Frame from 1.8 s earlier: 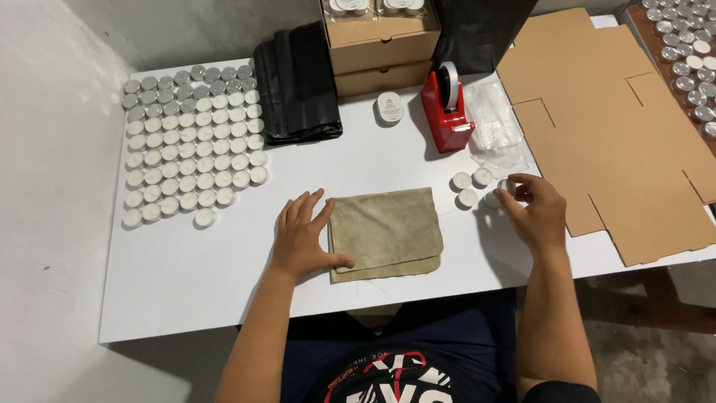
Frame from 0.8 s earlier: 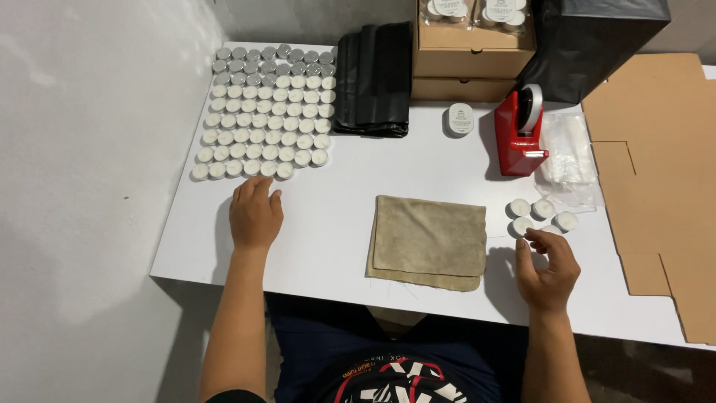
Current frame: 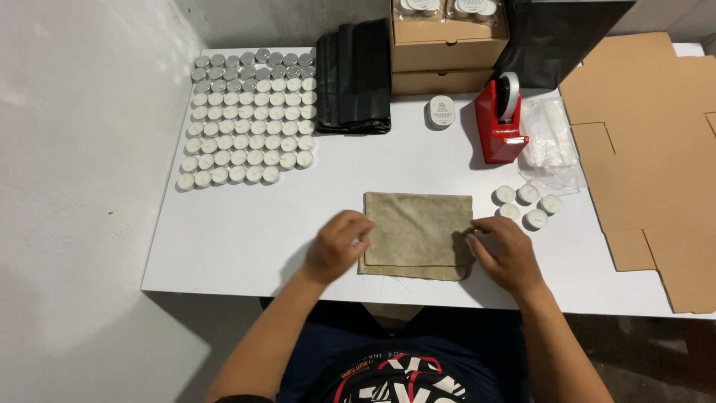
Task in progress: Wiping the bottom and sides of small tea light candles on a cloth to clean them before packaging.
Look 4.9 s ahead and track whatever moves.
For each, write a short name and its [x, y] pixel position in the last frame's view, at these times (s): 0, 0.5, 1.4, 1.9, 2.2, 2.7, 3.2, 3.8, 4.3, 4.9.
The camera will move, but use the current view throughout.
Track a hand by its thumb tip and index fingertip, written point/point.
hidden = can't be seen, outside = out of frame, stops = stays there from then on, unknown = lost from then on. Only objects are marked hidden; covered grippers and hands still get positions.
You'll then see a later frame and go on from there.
white tea light candle in metal cup: [325, 222] [414, 243] [438, 237] [415, 251] [418, 251] [432, 239] [446, 227] [428, 234] [465, 223] [431, 233]
left hand: [362, 231]/[373, 226] [406, 264]/[400, 235] [395, 305]/[402, 263] [381, 295]/[401, 264] [384, 297]/[401, 262] [399, 273]/[388, 200] stops
right hand: [471, 236]/[472, 221] [414, 251]/[412, 230] [434, 244]/[439, 231] [409, 259]/[415, 245] [411, 256]/[419, 244] [425, 247]/[433, 233] [439, 233]/[448, 221] [421, 242]/[427, 227] [458, 230]/[467, 218] [426, 243]/[431, 226]

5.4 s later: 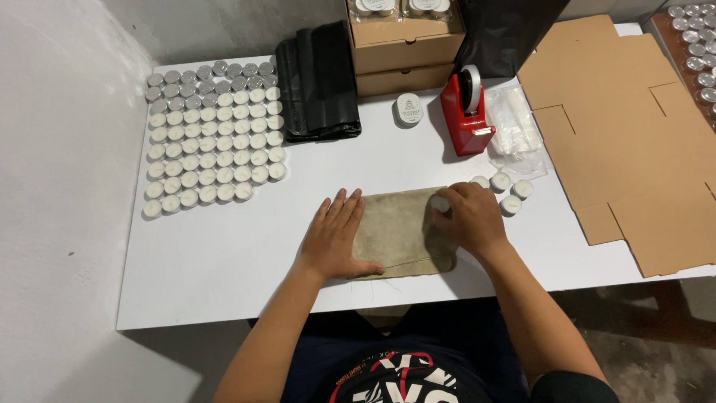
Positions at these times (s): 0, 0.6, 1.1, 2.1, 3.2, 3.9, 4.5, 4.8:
white tea light candle in metal cup: [440, 204] [394, 223] [417, 206] [398, 227] [409, 212] [398, 217] [398, 219] [395, 235]
right hand: [437, 213]/[441, 197] [392, 232]/[394, 215] [417, 215]/[418, 199] [398, 238]/[394, 219] [409, 228]/[407, 204] [397, 223]/[394, 211] [399, 218]/[395, 210] [390, 244]/[391, 228]

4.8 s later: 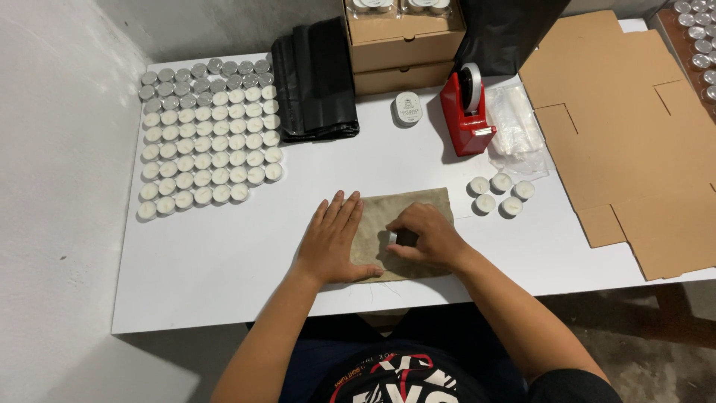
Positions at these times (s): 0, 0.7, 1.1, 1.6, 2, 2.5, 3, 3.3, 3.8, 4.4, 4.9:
white tea light candle in metal cup: [393, 237] [394, 225] [393, 238] [393, 231] [395, 221] [397, 221] [395, 224] [393, 240] [389, 235] stops
right hand: [388, 247]/[389, 230] [391, 233]/[389, 214] [388, 248]/[389, 228] [388, 242]/[389, 223] [390, 228]/[390, 214] [398, 218]/[392, 212] [399, 220]/[394, 214] [387, 249]/[389, 232] [386, 246]/[386, 228] stops

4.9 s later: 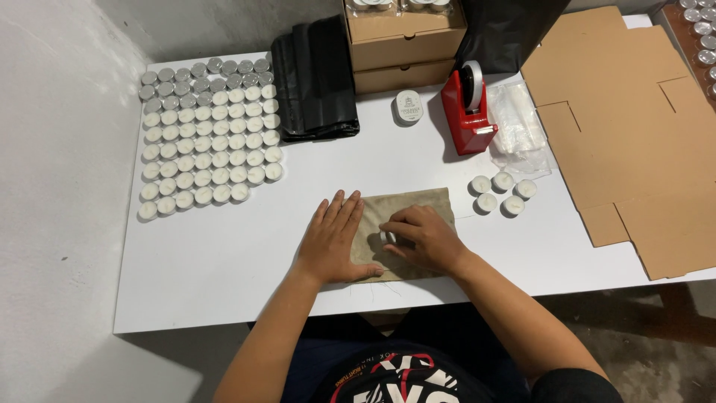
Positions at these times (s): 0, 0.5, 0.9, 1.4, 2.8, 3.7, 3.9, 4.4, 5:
white tea light candle in metal cup: [388, 236] [401, 231] [433, 236] [469, 228] [538, 211] stops
white tea light candle in metal cup: [239, 193] [239, 193] [239, 193] [239, 193] [239, 193] [257, 209] [299, 220] [390, 231] [390, 231]
left hand: [385, 274]/[361, 203] [384, 267]/[361, 202] [383, 267]/[361, 202] [383, 266]/[362, 202] [389, 269]/[364, 206] [259, 215]/[256, 200] [305, 230]/[304, 207] [395, 265]/[389, 205] [386, 250]/[382, 203]
right hand: [386, 246]/[384, 229] [395, 241]/[396, 226] [430, 244]/[427, 229] [481, 225]/[464, 212] [469, 219]/[481, 200] [422, 241]/[427, 220] [423, 241]/[427, 220] [409, 244]/[408, 224] [275, 358]/[270, 355]

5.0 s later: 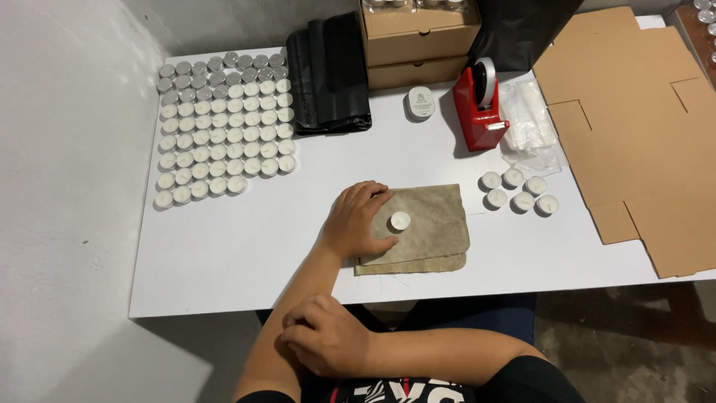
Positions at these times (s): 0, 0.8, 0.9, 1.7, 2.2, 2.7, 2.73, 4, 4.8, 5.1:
white tea light candle in metal cup: [399, 221] [399, 221] [399, 221] [405, 222] [405, 222] [420, 206] [420, 206] [410, 209] [411, 225] [412, 222]
left hand: [396, 240]/[393, 194] [396, 236]/[392, 195] [396, 236]/[392, 193] [399, 249]/[387, 194] [400, 252]/[385, 192] [397, 254]/[386, 192] stops
right hand: [287, 338]/[282, 335] [305, 353]/[301, 349] [310, 347]/[302, 338] [399, 230]/[398, 215] [402, 233]/[399, 214] [416, 214]/[416, 198] [413, 217]/[414, 201] [408, 220]/[404, 199] [405, 233]/[399, 218] [411, 228]/[407, 214]

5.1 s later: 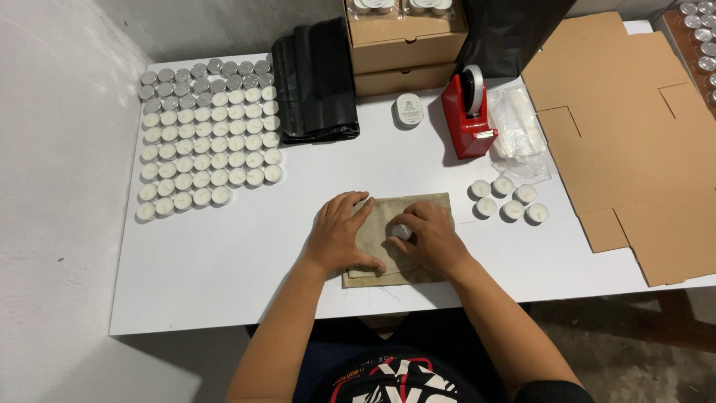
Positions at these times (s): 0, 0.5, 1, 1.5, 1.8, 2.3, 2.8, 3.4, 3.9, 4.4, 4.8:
right hand: [400, 238]/[395, 224] [400, 239]/[394, 222] [403, 241]/[394, 211] [403, 240]/[393, 213] [405, 239]/[392, 217] [395, 237]/[391, 207] [389, 242]/[392, 210] [396, 233]/[392, 213] [393, 233]/[392, 213] [391, 229]/[390, 211] [387, 236]/[388, 206]

